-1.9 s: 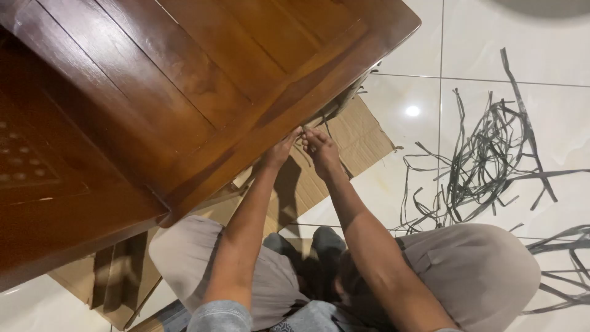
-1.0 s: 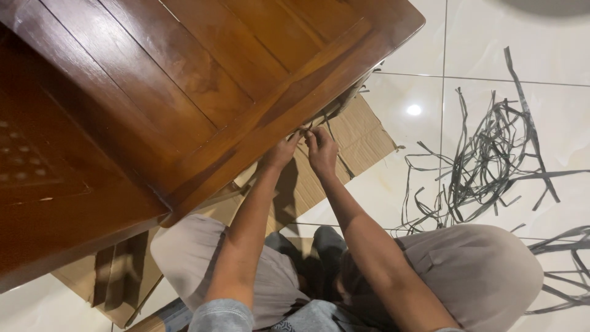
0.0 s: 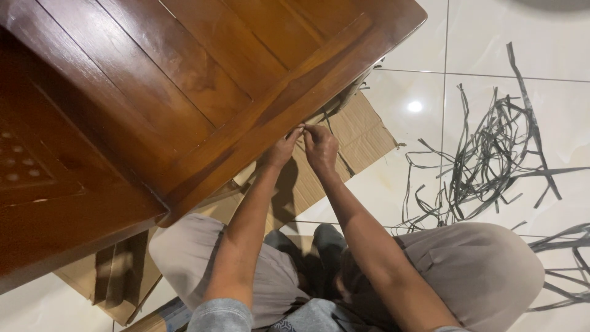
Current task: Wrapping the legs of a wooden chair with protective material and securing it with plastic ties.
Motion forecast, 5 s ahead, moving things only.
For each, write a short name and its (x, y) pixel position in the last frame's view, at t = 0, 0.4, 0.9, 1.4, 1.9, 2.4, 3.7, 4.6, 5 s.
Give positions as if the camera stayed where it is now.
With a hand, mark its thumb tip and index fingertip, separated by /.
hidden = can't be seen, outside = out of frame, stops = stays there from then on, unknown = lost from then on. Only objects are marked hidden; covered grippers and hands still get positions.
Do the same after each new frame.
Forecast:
dark plastic tie: hidden hidden hidden hidden hidden hidden (408, 194) (322, 174) (312, 169)
left hand: (298, 139)/(290, 128) (297, 133)/(286, 122) (300, 132)/(294, 123) (297, 133)/(295, 123) (294, 132)/(286, 122) (300, 134)/(289, 126) (361, 175)/(360, 168) (315, 166)/(314, 167) (281, 144)/(279, 140)
right hand: (306, 132)/(305, 128) (306, 133)/(305, 128) (306, 131)/(304, 130) (302, 132)/(304, 130) (308, 138)/(309, 141) (309, 154)/(311, 157) (377, 176)/(380, 167) (326, 182)/(327, 184) (314, 181)/(315, 183)

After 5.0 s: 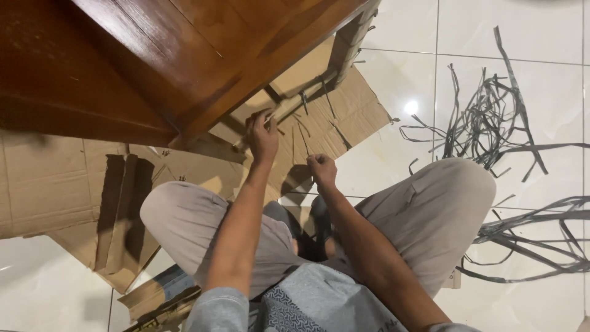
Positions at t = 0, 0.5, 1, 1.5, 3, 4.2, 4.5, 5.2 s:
dark plastic tie: (306, 148) (288, 134) (281, 134) (281, 135) (278, 109) (278, 115) stops
left hand: (275, 116)/(273, 113) (267, 111)/(265, 127) (274, 110)/(264, 116) (267, 111)/(260, 108) (264, 121)/(264, 111) (267, 111)/(263, 126) (274, 113)/(273, 113) (274, 120)/(276, 116)
right hand: (309, 159)/(310, 162) (288, 131)/(287, 132) (279, 122)/(279, 121) (278, 121)/(278, 119) (294, 81)/(282, 95) (285, 118)/(284, 122) (283, 118)/(284, 121) (277, 115)/(279, 112)

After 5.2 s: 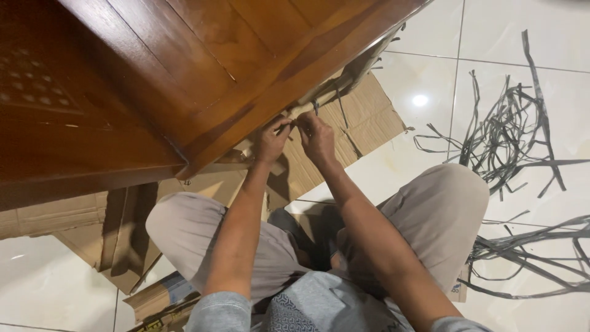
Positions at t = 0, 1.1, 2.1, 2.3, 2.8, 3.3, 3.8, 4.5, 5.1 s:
left hand: (292, 128)/(294, 123) (293, 125)/(292, 121) (295, 122)/(293, 120) (293, 122)/(288, 121) (295, 125)/(293, 121) (294, 123)/(295, 121) (292, 125)/(291, 126) (276, 122)/(277, 123) (275, 127)/(277, 128)
right hand: (296, 124)/(299, 121) (295, 119)/(300, 117) (309, 120)/(313, 116) (305, 120)/(308, 119) (296, 121)/(301, 117) (297, 127)/(297, 126) (300, 121)/(297, 128) (305, 127)/(307, 133) (309, 129)/(308, 136)

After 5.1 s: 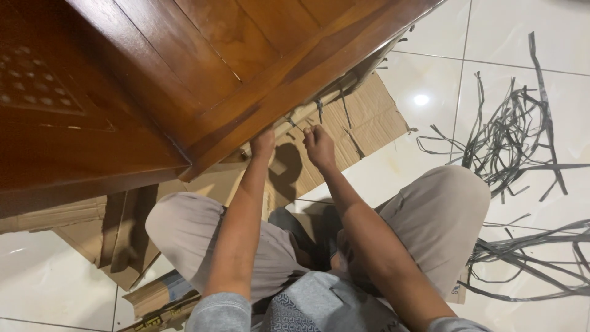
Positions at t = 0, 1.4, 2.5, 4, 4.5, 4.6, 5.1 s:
left hand: (273, 127)/(275, 127) (286, 127)/(287, 125) (291, 130)/(280, 131) (286, 125)/(282, 120) (290, 127)/(282, 122) (293, 126)/(281, 119) (274, 127)/(278, 122)
right hand: (307, 129)/(307, 136) (297, 127)/(296, 123) (297, 128)/(294, 125) (296, 128)/(296, 129) (293, 127)/(293, 128) (292, 127)/(293, 127) (294, 135)/(297, 138)

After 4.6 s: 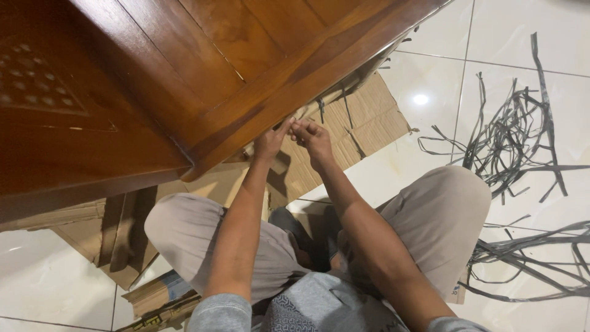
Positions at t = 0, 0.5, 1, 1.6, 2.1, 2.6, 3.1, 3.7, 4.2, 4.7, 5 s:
dark plastic tie: (294, 120) (290, 123) (289, 121) (292, 107) stops
dark plastic tie: (425, 149) (425, 149) (425, 149) (425, 149) (425, 149) (459, 136) (449, 146) (419, 143) (404, 154) (348, 153) (321, 151)
left hand: (295, 126)/(283, 118) (275, 126)/(279, 121) (275, 121)/(282, 114) (296, 113)/(282, 98) (356, 166)/(361, 161) (360, 177)/(365, 175) (361, 171)/(366, 169) (346, 157)/(342, 153) (342, 156)/(337, 152) (326, 146)/(325, 147) (309, 141)/(309, 143)
right hand: (294, 126)/(294, 126) (296, 135)/(298, 137) (299, 138)/(301, 141) (317, 158)/(318, 156) (376, 160)/(380, 153) (420, 156)/(431, 140) (410, 157)/(412, 148) (387, 156)/(386, 154) (373, 156)/(369, 150) (338, 152)/(338, 152) (319, 150)/(319, 152)

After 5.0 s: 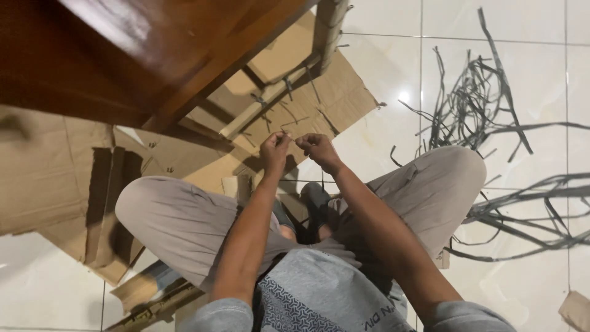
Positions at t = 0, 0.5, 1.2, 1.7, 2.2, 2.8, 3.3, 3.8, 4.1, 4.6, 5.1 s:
dark plastic tie: (292, 138) (254, 145) (257, 146) (257, 149) (252, 135) (248, 133) (243, 126) (244, 118) (251, 127) stops
left hand: (289, 135)/(289, 137) (247, 123)/(245, 118) (253, 135)/(248, 123) (255, 117)/(250, 124) (245, 114)/(245, 111) (246, 124)/(245, 119) (244, 126)/(247, 125) (242, 121)/(242, 119) (248, 117)/(245, 117) (246, 116)/(247, 116) (242, 115)/(243, 116)
right hand: (298, 142)/(299, 145) (265, 156)/(269, 160) (264, 129)/(254, 133) (256, 132)/(254, 131) (258, 133)/(259, 137) (257, 134)/(260, 137) (246, 111)/(245, 114) (270, 113)/(263, 119) (261, 124)/(258, 124) (260, 127)/(258, 119) (252, 133)/(254, 132)

